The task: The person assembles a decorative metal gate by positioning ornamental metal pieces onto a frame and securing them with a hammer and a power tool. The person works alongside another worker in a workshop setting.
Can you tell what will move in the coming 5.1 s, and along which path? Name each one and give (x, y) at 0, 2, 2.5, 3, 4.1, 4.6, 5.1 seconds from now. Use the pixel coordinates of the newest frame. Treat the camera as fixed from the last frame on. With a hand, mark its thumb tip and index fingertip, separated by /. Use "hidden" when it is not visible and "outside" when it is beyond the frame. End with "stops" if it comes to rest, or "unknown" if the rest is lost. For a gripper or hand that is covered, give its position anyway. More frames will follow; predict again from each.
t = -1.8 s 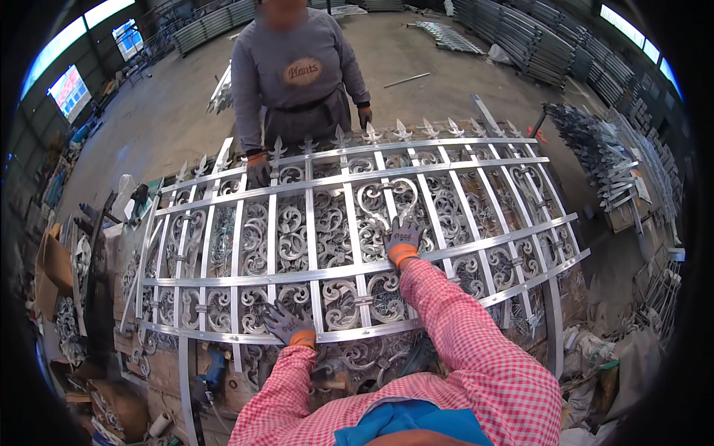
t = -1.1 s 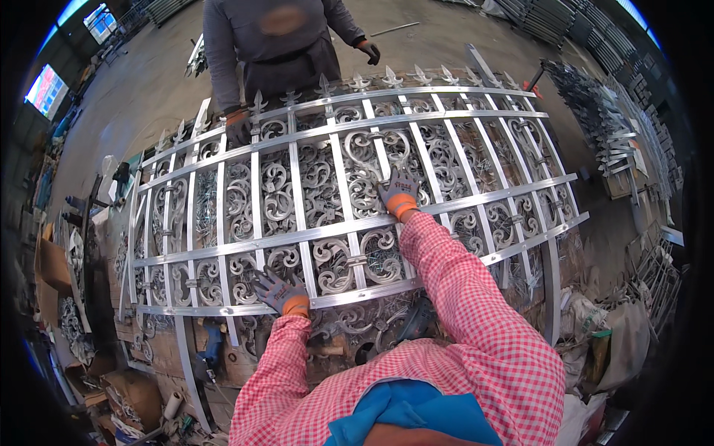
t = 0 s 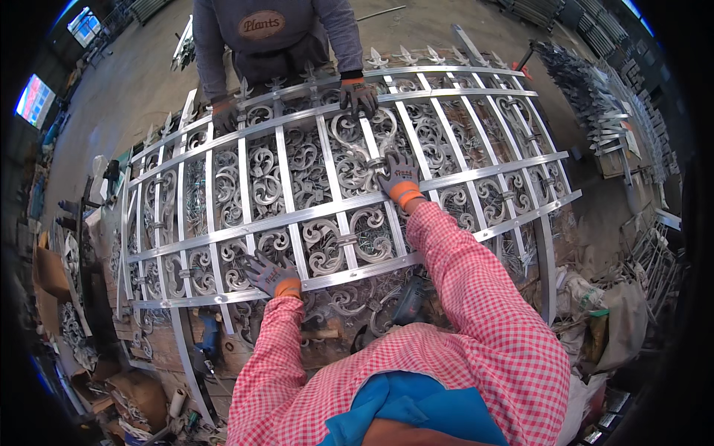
wooden-handled rubber mallet: (315, 333) (315, 333) (315, 333) (315, 333) (315, 333) (285, 353) (273, 352)
right hand: (378, 176)/(388, 153) (425, 245)/(432, 223) (422, 274)/(429, 252) (425, 296)/(428, 276) (427, 300)/(428, 275) (430, 300)/(432, 274) (428, 299)/(435, 284)

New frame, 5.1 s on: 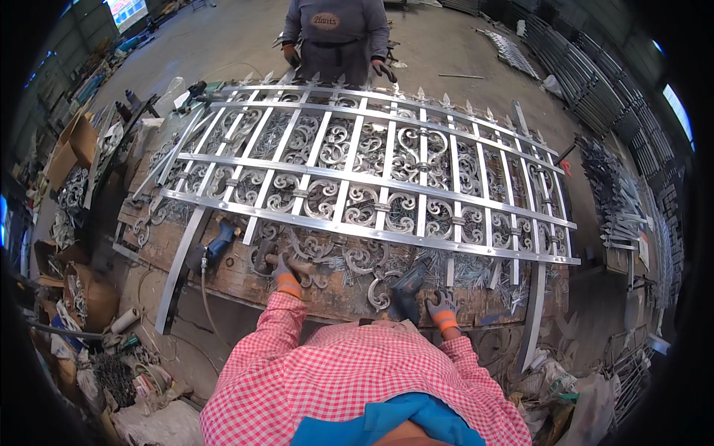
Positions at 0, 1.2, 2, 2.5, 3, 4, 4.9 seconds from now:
wooden-handled rubber mallet: (284, 264) (360, 287) (360, 281) (359, 283) (357, 280) (353, 280) (351, 278)
left hand: (280, 250)/(283, 260) (364, 288)/(365, 289) (361, 283)/(367, 284) (360, 284)/(365, 285) (359, 276)/(364, 283) (349, 274)/(355, 286) (353, 272)/(359, 281)
right hand: (425, 301)/(435, 292) (369, 300)/(369, 290) (367, 295)/(368, 288) (366, 295)/(366, 287) (367, 295)/(367, 288) (361, 294)/(363, 285) (366, 294)/(369, 286)

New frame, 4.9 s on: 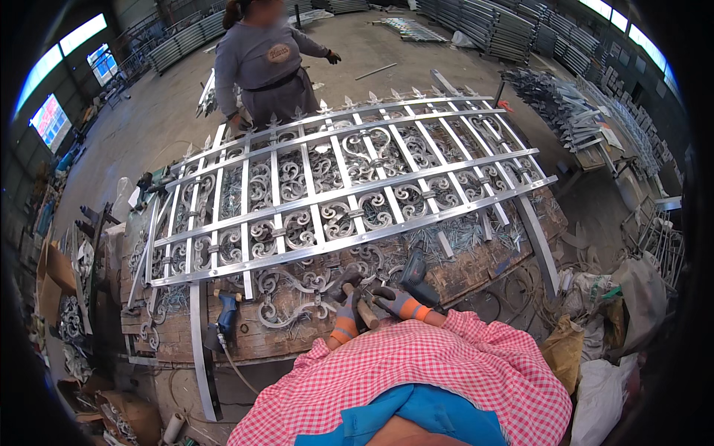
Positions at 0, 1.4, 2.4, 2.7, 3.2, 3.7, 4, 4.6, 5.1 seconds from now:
wooden-handled rubber mallet: (353, 294) (339, 305) (468, 237) (465, 224) (482, 189) (479, 235) (468, 216) (395, 178) (404, 185)
left hand: (351, 289)/(361, 294) (345, 300)/(349, 302) (414, 292)/(401, 284) (406, 288)/(396, 282) (395, 253)/(384, 247) (379, 242)/(373, 238) (367, 228)/(358, 221) (367, 192)/(359, 185) (352, 189)/(346, 182)
right hand: (373, 301)/(372, 293) (372, 303)/(369, 292) (466, 225)/(464, 227) (462, 214)/(461, 215) (487, 186)/(469, 181) (486, 227)/(480, 229) (473, 222)/(458, 215) (393, 187)/(399, 177) (402, 191)/(403, 186)

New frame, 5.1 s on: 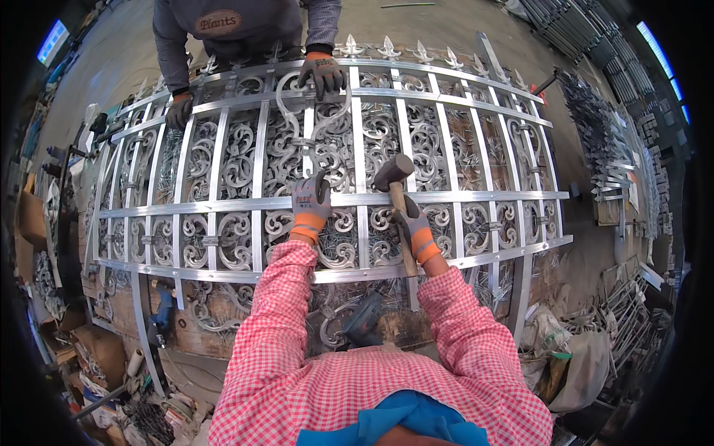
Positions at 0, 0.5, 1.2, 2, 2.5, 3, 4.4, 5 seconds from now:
wooden-handled rubber mallet: (398, 198) (402, 201) (401, 200) (397, 199) (399, 200) (403, 198) (331, 102) (328, 98)
heart-shaped metal scroll ornament: (310, 117) (307, 136) (309, 139) (305, 142) (307, 138) stops
left hand: (327, 187)/(321, 175) (322, 203)/(316, 186) (332, 208)/(326, 189) (326, 203)/(314, 187) (328, 202)/(315, 186) (331, 201)/(318, 186) (300, 186)/(291, 164) (298, 185)/(291, 169)
right hand: (392, 209)/(398, 196) (395, 213)/(401, 202) (394, 210)/(404, 195) (389, 213)/(400, 196) (391, 212)/(404, 194) (393, 209)/(403, 194) (333, 125)/(346, 117) (331, 115)/(346, 104)

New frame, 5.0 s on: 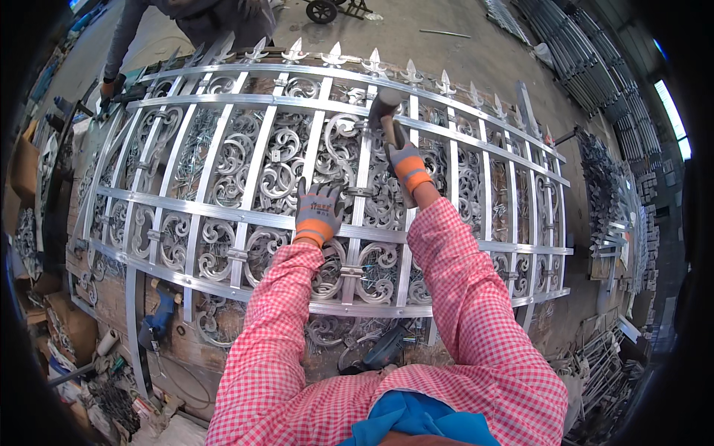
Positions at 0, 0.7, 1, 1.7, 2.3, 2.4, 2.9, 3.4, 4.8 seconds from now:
left hand: (341, 207)/(335, 188) (341, 212)/(334, 187) (347, 207)/(341, 179) (378, 173)/(359, 140) (383, 179)/(356, 145) (383, 179)/(356, 146) (381, 177)/(355, 145) (333, 208)/(328, 185) (371, 201)/(369, 181)
right hand: (388, 142)/(402, 133) (391, 139)/(399, 143) (401, 141)/(412, 123) (396, 138)/(404, 118) (393, 134)/(403, 114) (390, 143)/(398, 122) (389, 140)/(399, 125) (386, 145)/(395, 123) (385, 152)/(396, 137)

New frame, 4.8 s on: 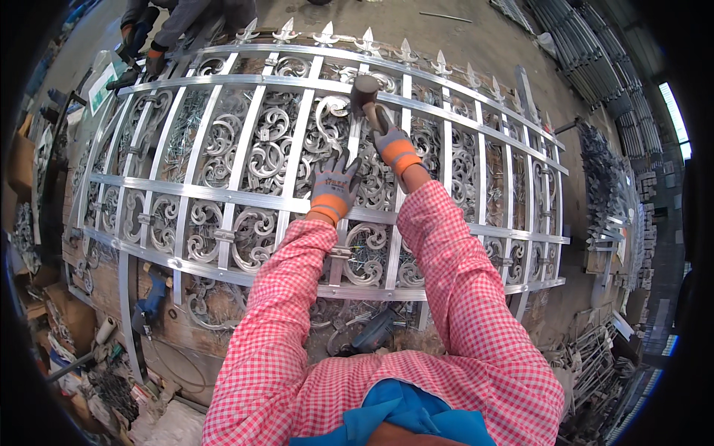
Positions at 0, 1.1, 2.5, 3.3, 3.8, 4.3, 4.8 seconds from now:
wooden-handled rubber mallet: (369, 109) (368, 97) (445, 358) (451, 318) (451, 318) hidden hidden
dark teal corded drill: (375, 333) (375, 333) (375, 333) (373, 324) (385, 313) (447, 370) (128, 439)
left hand: (359, 180)/(356, 160) (353, 180)/(353, 159) (347, 164)/(341, 150) (252, 362)/(244, 353) (297, 384)/(288, 373) (330, 333)/(330, 312) (132, 262)/(123, 252)
right hand: (373, 131)/(385, 116) (368, 123)/(383, 119) (432, 378)/(450, 363) (360, 340)/(390, 310) (371, 331)/(398, 310) (447, 373)/(442, 364) outside/(200, 434)

